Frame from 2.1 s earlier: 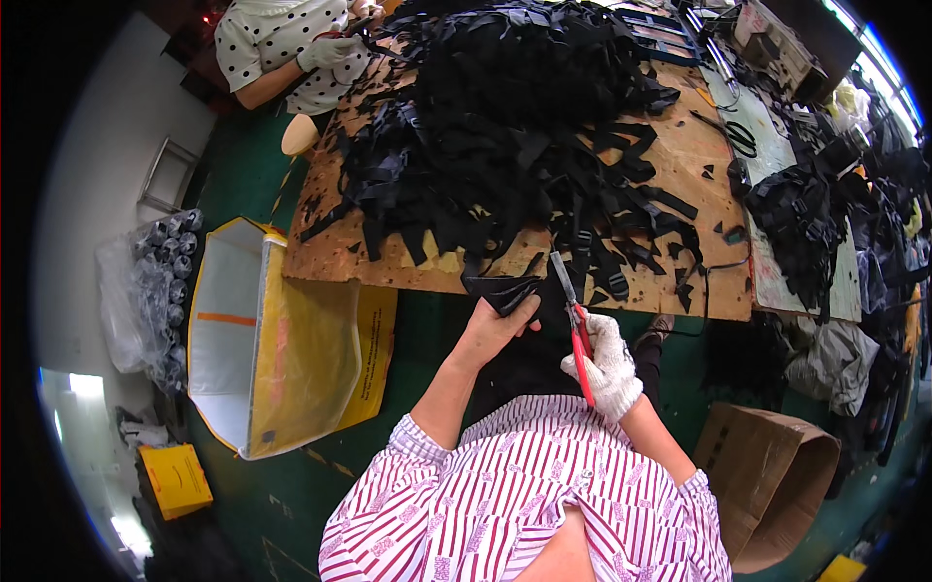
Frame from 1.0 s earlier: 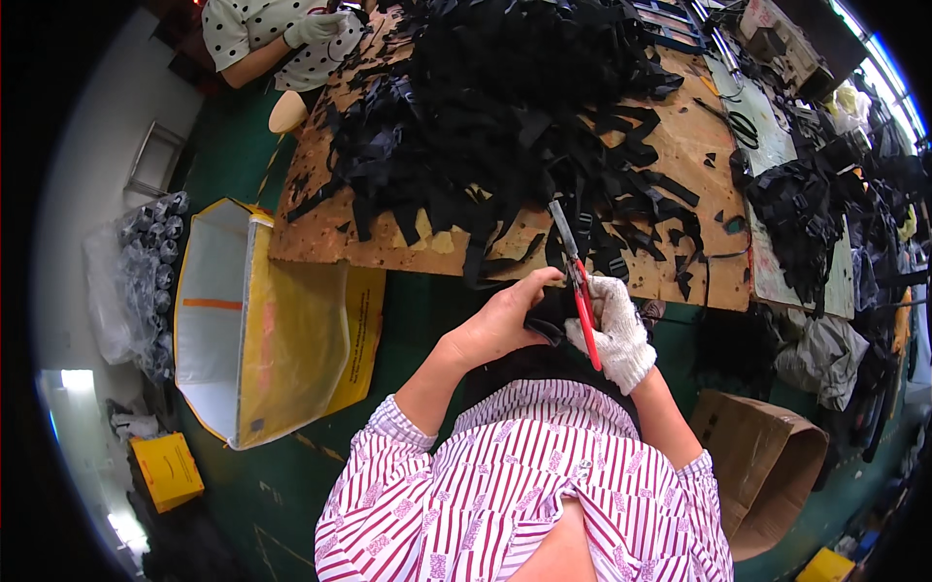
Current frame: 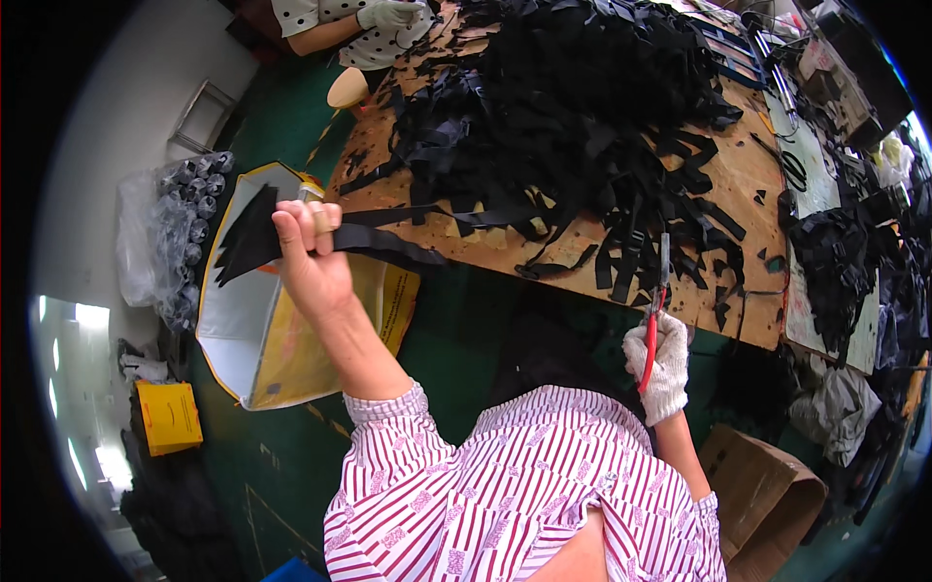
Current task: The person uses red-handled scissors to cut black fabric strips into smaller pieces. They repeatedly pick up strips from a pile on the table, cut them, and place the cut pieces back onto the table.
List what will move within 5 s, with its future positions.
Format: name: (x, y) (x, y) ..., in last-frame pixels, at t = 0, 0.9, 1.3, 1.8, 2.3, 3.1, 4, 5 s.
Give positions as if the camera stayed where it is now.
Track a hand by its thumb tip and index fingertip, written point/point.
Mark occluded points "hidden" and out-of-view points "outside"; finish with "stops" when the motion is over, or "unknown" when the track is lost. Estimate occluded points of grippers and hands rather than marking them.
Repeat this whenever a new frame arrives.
red-handled scissors: (658, 303) (649, 316) (642, 316) (623, 319) (599, 328) (599, 330) (595, 330) (626, 304)
bunch of black fabric strips: (265, 236) (474, 191) (314, 207) (414, 238) (522, 272) (546, 280) (553, 287) (554, 301)
left hand: (273, 213)/(300, 229) (497, 214)/(487, 199) (338, 186)/(286, 183) (442, 234)/(452, 240) (542, 290)/(541, 271) (562, 300)/(566, 286) (567, 313)/(575, 296) (568, 330)/(576, 313)
right hand: (630, 340)/(651, 316) (622, 351)/(644, 329) (615, 355)/(636, 329) (599, 368)/(622, 337) (587, 383)/(609, 338) (585, 379)/(610, 342) (586, 374)/(601, 350) (600, 352)/(617, 322)

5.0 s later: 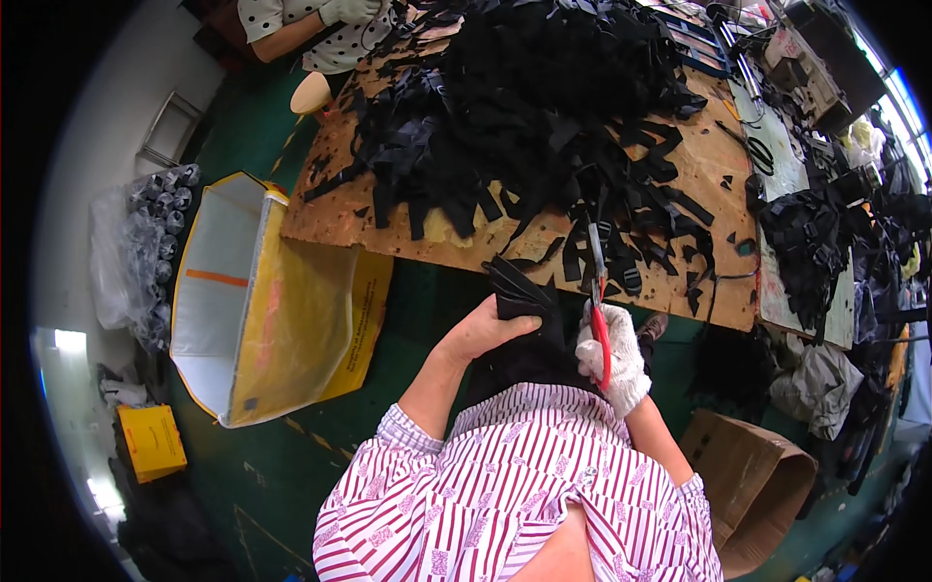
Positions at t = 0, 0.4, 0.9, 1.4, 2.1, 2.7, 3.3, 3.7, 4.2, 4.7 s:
red-handled scissors: (597, 295) (608, 281) (573, 298) (610, 289) (617, 297) (609, 302) (604, 309) (572, 318) (575, 318) (582, 319)
bunch of black fabric strips: (524, 295) (506, 288) (547, 340) (545, 325) (443, 244) (429, 195) (271, 232) (467, 249) (510, 264) (525, 266)
left hand: (540, 324)/(546, 307) (530, 306)/(524, 299) (550, 358)/(552, 305) (554, 332)/(559, 309) (431, 242)/(446, 221) (439, 212)/(447, 195) (301, 214)/(311, 191) (492, 258)/(496, 270) (528, 281)/(530, 286) (544, 280)/(547, 282)
right hand: (574, 345)/(589, 314) (584, 329)/(609, 295) (562, 352)/(582, 310) (585, 334)/(608, 302) (591, 339)/(613, 313) (584, 346)/(606, 319) (579, 352)/(599, 324) (562, 376)/(582, 333) (563, 373)/(581, 329) (567, 367)/(582, 336)

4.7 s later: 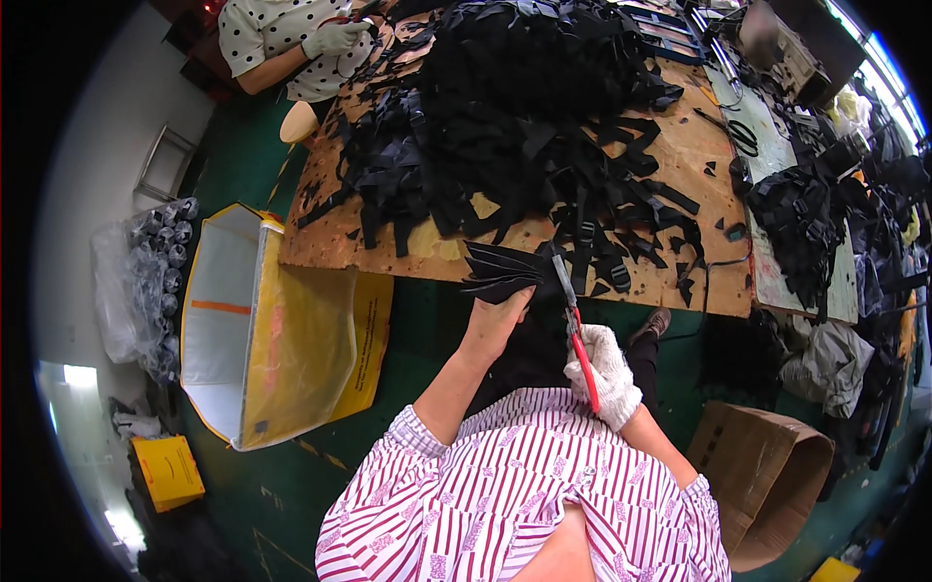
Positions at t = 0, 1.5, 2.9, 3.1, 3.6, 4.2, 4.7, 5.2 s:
red-handled scissors: (574, 320) (594, 290) (641, 300) (644, 308) (643, 303) (668, 261) (665, 269) (643, 301)
bunch of black fabric strips: (510, 274) (550, 313) (437, 165) (486, 132) (460, 138) (528, 292) (579, 307) (559, 286)
left hand: (530, 286)/(533, 287) (554, 344)/(558, 334) (477, 173)/(482, 176) (509, 142)/(508, 151) (481, 155)/(483, 155) (539, 309)/(547, 301) (582, 297)/(590, 278) (559, 244)/(564, 239)
right hand: (562, 369)/(576, 338) (578, 340)/(601, 307) (614, 331)/(632, 316) (615, 338)/(632, 321) (615, 333)/(634, 317) (627, 286)/(653, 270) (636, 287)/(643, 285) (621, 336)/(630, 321)

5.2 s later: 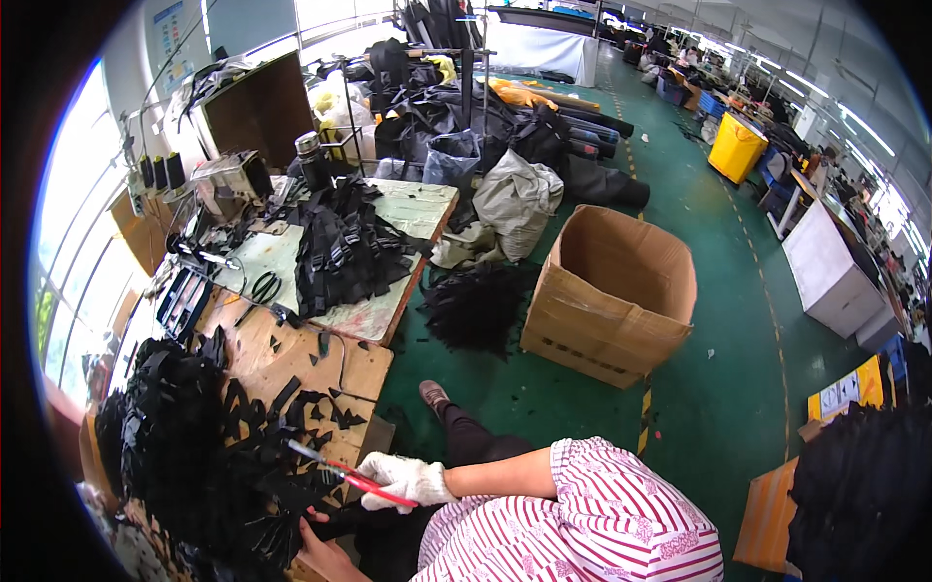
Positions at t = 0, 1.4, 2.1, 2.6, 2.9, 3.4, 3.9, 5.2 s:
red-handled scissors: (344, 471) (371, 480) (373, 482) (373, 481) (362, 478) (334, 455) (330, 477) (362, 462)
bunch of black fabric strips: (332, 524) (311, 512) (319, 509) (327, 515) (339, 518) (338, 530) (352, 513) (310, 523)
left hand: (296, 515)/(294, 508) (329, 507)/(329, 504) (337, 505)/(337, 503) (344, 510)/(345, 508) (353, 516)/(353, 513) (360, 526)/(336, 505) (379, 518)/(340, 490) (324, 534)/(301, 524)
right hand: (365, 502)/(365, 481) (406, 512)/(385, 481) (404, 510)/(390, 484) (404, 508)/(388, 488) (390, 500)/(378, 483) (361, 494)/(349, 462) (367, 505)/(345, 479) (381, 497)/(376, 475)

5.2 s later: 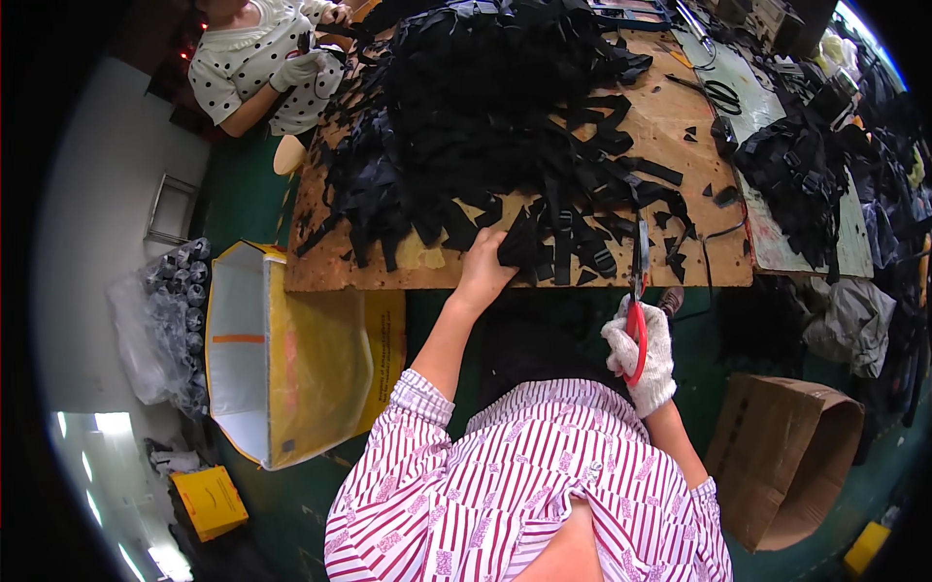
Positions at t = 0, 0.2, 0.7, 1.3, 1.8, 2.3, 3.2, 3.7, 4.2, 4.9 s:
red-handled scissors: (638, 295) (632, 295) (603, 249) (647, 247) (642, 260) (618, 323) (604, 324) (604, 324) (601, 322) (631, 311)
bunch of black fabric strips: (517, 244) (471, 234) (514, 285) (537, 280) (543, 278) (534, 269) (547, 276) (550, 279) (551, 283) (566, 321)
left hand: (512, 263)/(509, 235) (488, 255)/(482, 248) (538, 304)/(527, 270) (552, 301)/(560, 282) (565, 308)/(568, 301) (555, 294)/(557, 289) (566, 303)/(564, 299) (566, 311)/(566, 306) (566, 315)/(566, 311) (569, 346)/(571, 336)
right hand: (609, 331)/(626, 312) (605, 333)/(624, 313) (575, 308)/(607, 263) (615, 314)/(628, 263) (615, 309)/(639, 277) (603, 377)/(624, 332) (591, 370)/(614, 336) (590, 368)/(610, 337) (586, 367)/(604, 340) (611, 347)/(622, 322)

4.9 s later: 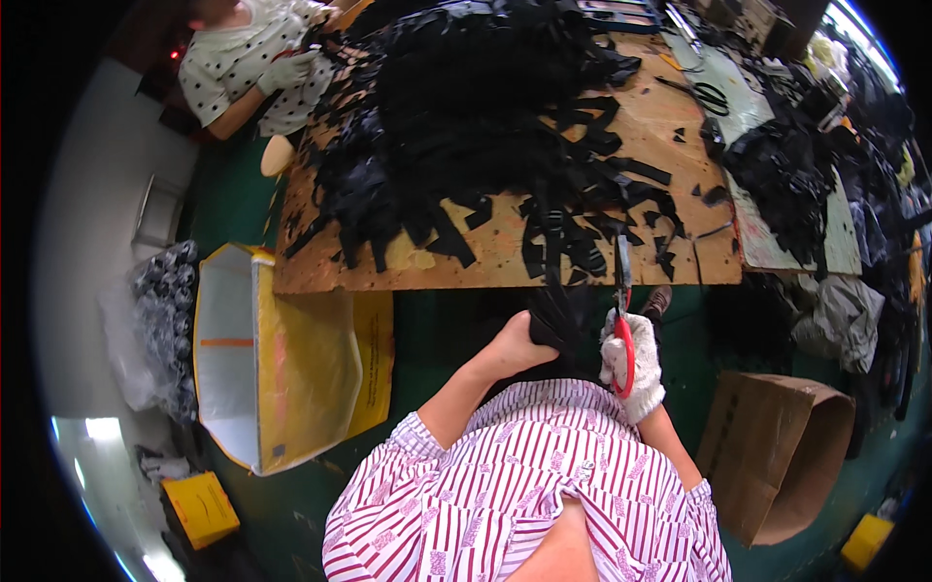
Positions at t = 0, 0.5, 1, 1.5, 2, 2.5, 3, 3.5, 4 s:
red-handled scissors: (622, 310) (626, 312) (629, 310) (588, 313) (582, 311) (587, 314) stops
bunch of black fabric strips: (558, 320) (383, 236) (466, 235) (456, 232) (511, 258) (523, 264) (525, 280) (528, 293) (525, 290)
left hand: (561, 345)/(563, 335) (400, 263)/(404, 251) (437, 242)/(450, 224) (490, 262)/(490, 251) (534, 288)/(538, 277) (546, 291)/(548, 284) (545, 309)/(547, 303) (544, 320)/(544, 315) (543, 321)/(542, 318)
right hand: (602, 345)/(612, 320) (612, 341)/(613, 341) (614, 340)/(614, 333) (575, 360)/(596, 323) (571, 359)/(596, 316) (573, 358)/(595, 326) (577, 360)/(595, 326) (578, 360)/(593, 327) (576, 361)/(586, 335)

